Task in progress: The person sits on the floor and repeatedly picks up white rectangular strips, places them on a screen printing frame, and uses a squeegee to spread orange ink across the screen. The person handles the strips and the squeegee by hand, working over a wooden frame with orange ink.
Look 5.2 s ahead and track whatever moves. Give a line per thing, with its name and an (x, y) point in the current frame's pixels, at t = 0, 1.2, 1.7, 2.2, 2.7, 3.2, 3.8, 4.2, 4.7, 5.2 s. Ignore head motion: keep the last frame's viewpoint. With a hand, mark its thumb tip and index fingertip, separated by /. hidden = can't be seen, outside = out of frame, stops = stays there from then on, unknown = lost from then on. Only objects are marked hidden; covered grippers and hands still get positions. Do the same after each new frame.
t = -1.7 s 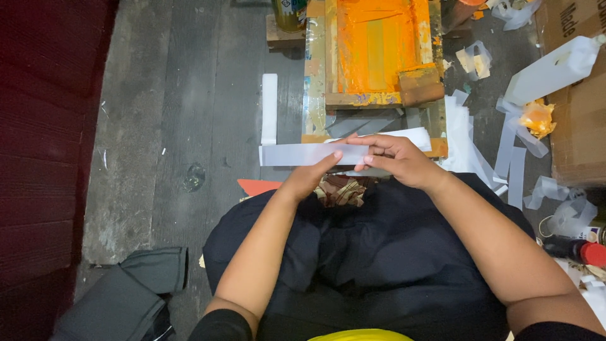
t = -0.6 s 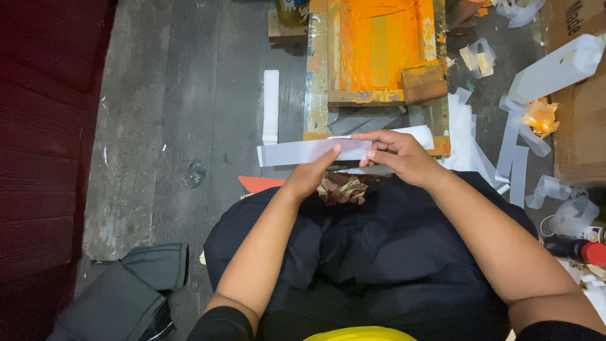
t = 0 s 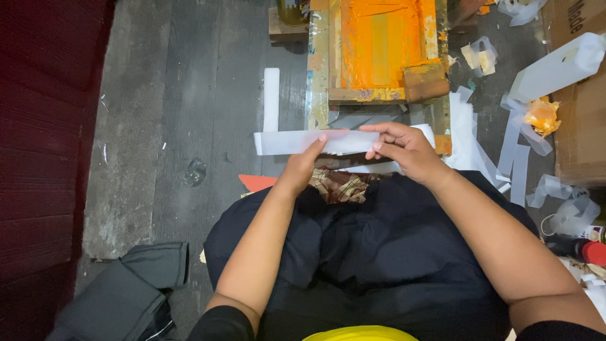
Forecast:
translucent white strip: (317, 142) (342, 123) (340, 120) (339, 121) (345, 118) (350, 117) (351, 115) (344, 112) (340, 118) (294, 106)
left hand: (344, 125)/(336, 130) (314, 121)/(313, 115) (310, 115)/(324, 131) (310, 118)/(324, 125) (301, 116)/(311, 123) (299, 120)/(295, 116) (297, 120)/(295, 116) (295, 122)/(294, 121) (283, 133)/(279, 117) (239, 125)/(245, 117)
right hand: (374, 147)/(362, 129) (403, 125)/(394, 111) (402, 125)/(393, 111) (399, 126)/(392, 110) (407, 120)/(400, 111) (415, 115)/(408, 109) (407, 113)/(406, 105) (401, 112)/(401, 106) (399, 114)/(403, 95) (350, 95)/(349, 92)

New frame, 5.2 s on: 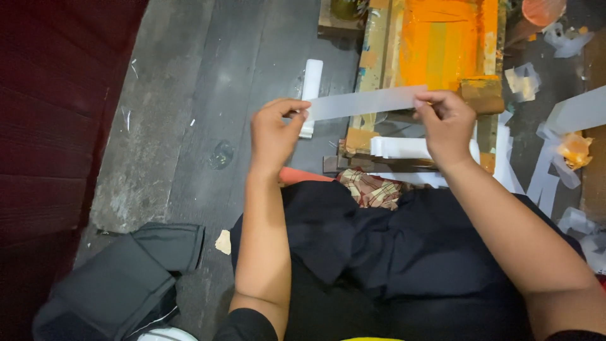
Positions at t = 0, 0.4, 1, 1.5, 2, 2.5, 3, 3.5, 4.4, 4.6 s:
translucent white strip: (365, 102) (327, 80) (319, 86) (310, 93) (307, 101) (308, 100) (309, 94) (311, 100) stops
left hand: (303, 114)/(310, 106) (276, 108)/(278, 103) (302, 130)/(272, 131) (306, 126)/(293, 140) (314, 129)/(306, 136) (315, 129)/(307, 136) (313, 123)/(302, 115) (369, 153)/(361, 118) (399, 183)/(405, 151) (402, 175)/(404, 145)
right hand: (419, 101)/(418, 96) (372, 58)/(364, 52) (326, 42)/(321, 46) (316, 65)/(309, 62) (304, 85)/(304, 66) (300, 103)/(298, 71) (306, 96)/(290, 58) (465, 153)/(486, 103) (468, 162)/(469, 131) (464, 150)/(462, 124)

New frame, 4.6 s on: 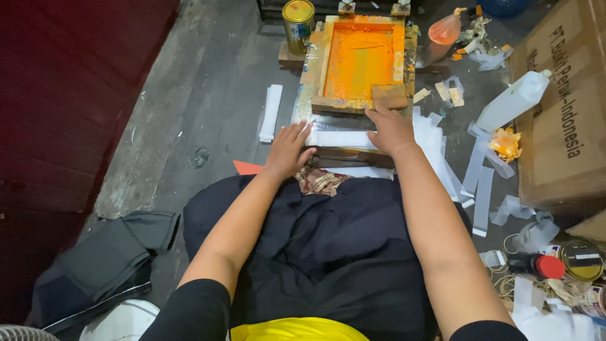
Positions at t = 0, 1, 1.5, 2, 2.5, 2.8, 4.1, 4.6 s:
translucent white strip: hidden hidden (344, 137) (344, 137) (340, 135) (331, 143) (331, 127) (334, 134)
left hand: (315, 149)/(313, 125) (325, 142)/(323, 117) (326, 144)/(326, 130) (319, 142)/(322, 138) (312, 136)/(314, 135) (307, 132)/(305, 130) (305, 122)/(303, 124) (310, 134)/(311, 130)
right hand: (368, 132)/(367, 113) (368, 128)/(366, 118) (367, 138)/(364, 127) (365, 141)/(363, 131) (357, 147)/(356, 126) (351, 140)/(351, 122) (351, 123)/(349, 123) (354, 131)/(353, 133)

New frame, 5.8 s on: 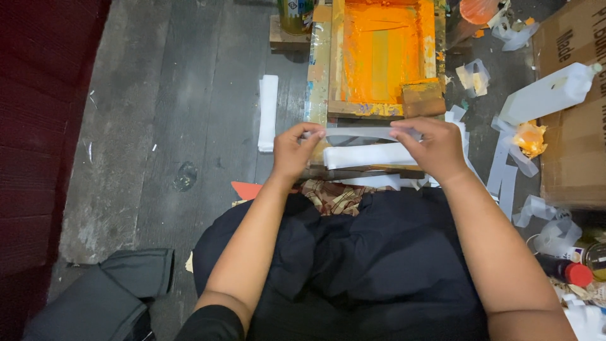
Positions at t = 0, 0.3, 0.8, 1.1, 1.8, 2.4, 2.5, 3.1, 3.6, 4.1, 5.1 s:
left hand: (324, 134)/(323, 128) (315, 131)/(311, 122) (312, 127)/(307, 116) (312, 128)/(309, 118) (307, 130)/(310, 126) stops
right hand: (395, 130)/(392, 123) (404, 128)/(404, 114) (404, 121)/(410, 105) (405, 122)/(404, 113) (405, 127)/(402, 120) (405, 128)/(400, 121) (404, 128)/(400, 122) (404, 129)/(400, 122) (404, 129)/(399, 122) (402, 130)/(395, 123) (398, 131)/(393, 125)

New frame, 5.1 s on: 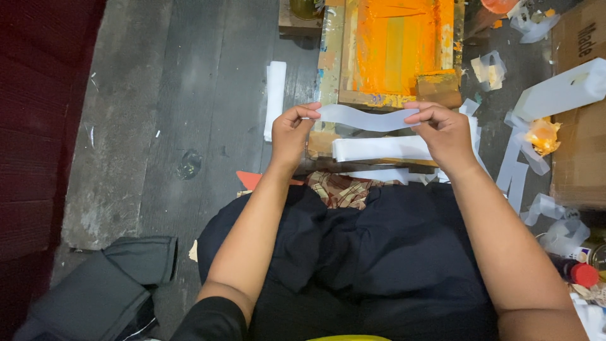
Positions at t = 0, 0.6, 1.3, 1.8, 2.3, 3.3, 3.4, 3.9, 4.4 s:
translucent white strip: (366, 120) (366, 122) (365, 123) (365, 123) (366, 117) (368, 108) (368, 108) (373, 108) (368, 113)
left hand: (314, 119)/(319, 117) (313, 119)/(319, 117) (314, 118)/(319, 118) (314, 118)/(318, 117) (313, 117)/(317, 116) (305, 126)/(317, 105) (304, 129)/(318, 104) (318, 116)/(319, 103) (318, 115)/(310, 108)
right hand: (413, 123)/(408, 117) (409, 123)/(405, 119) (408, 124)/(405, 120) (407, 123)/(405, 121) (414, 122)/(407, 116) (426, 114)/(418, 104) (420, 113)/(417, 102) (419, 113)/(435, 88) (415, 113)/(419, 108)

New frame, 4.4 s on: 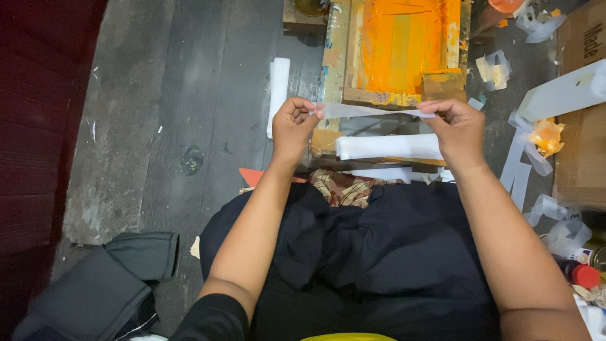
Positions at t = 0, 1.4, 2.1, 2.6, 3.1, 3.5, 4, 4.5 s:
translucent white strip: (373, 111) (277, 91) (266, 82) (264, 86) (266, 96) (267, 96) (260, 86) (269, 89)
left hand: (323, 112)/(315, 105) (223, 126)/(230, 119) (272, 120)/(265, 130) (278, 124)/(267, 118) (295, 134)/(281, 120) (296, 132)/(279, 121) (288, 119)/(277, 114) (283, 113)/(274, 104)
right hand: (421, 112)/(425, 106) (330, 65)/(332, 55) (279, 48)/(273, 47) (269, 64)/(270, 52) (254, 91)/(256, 66) (254, 88)/(262, 65) (251, 80)/(252, 48) (372, 135)/(373, 91)

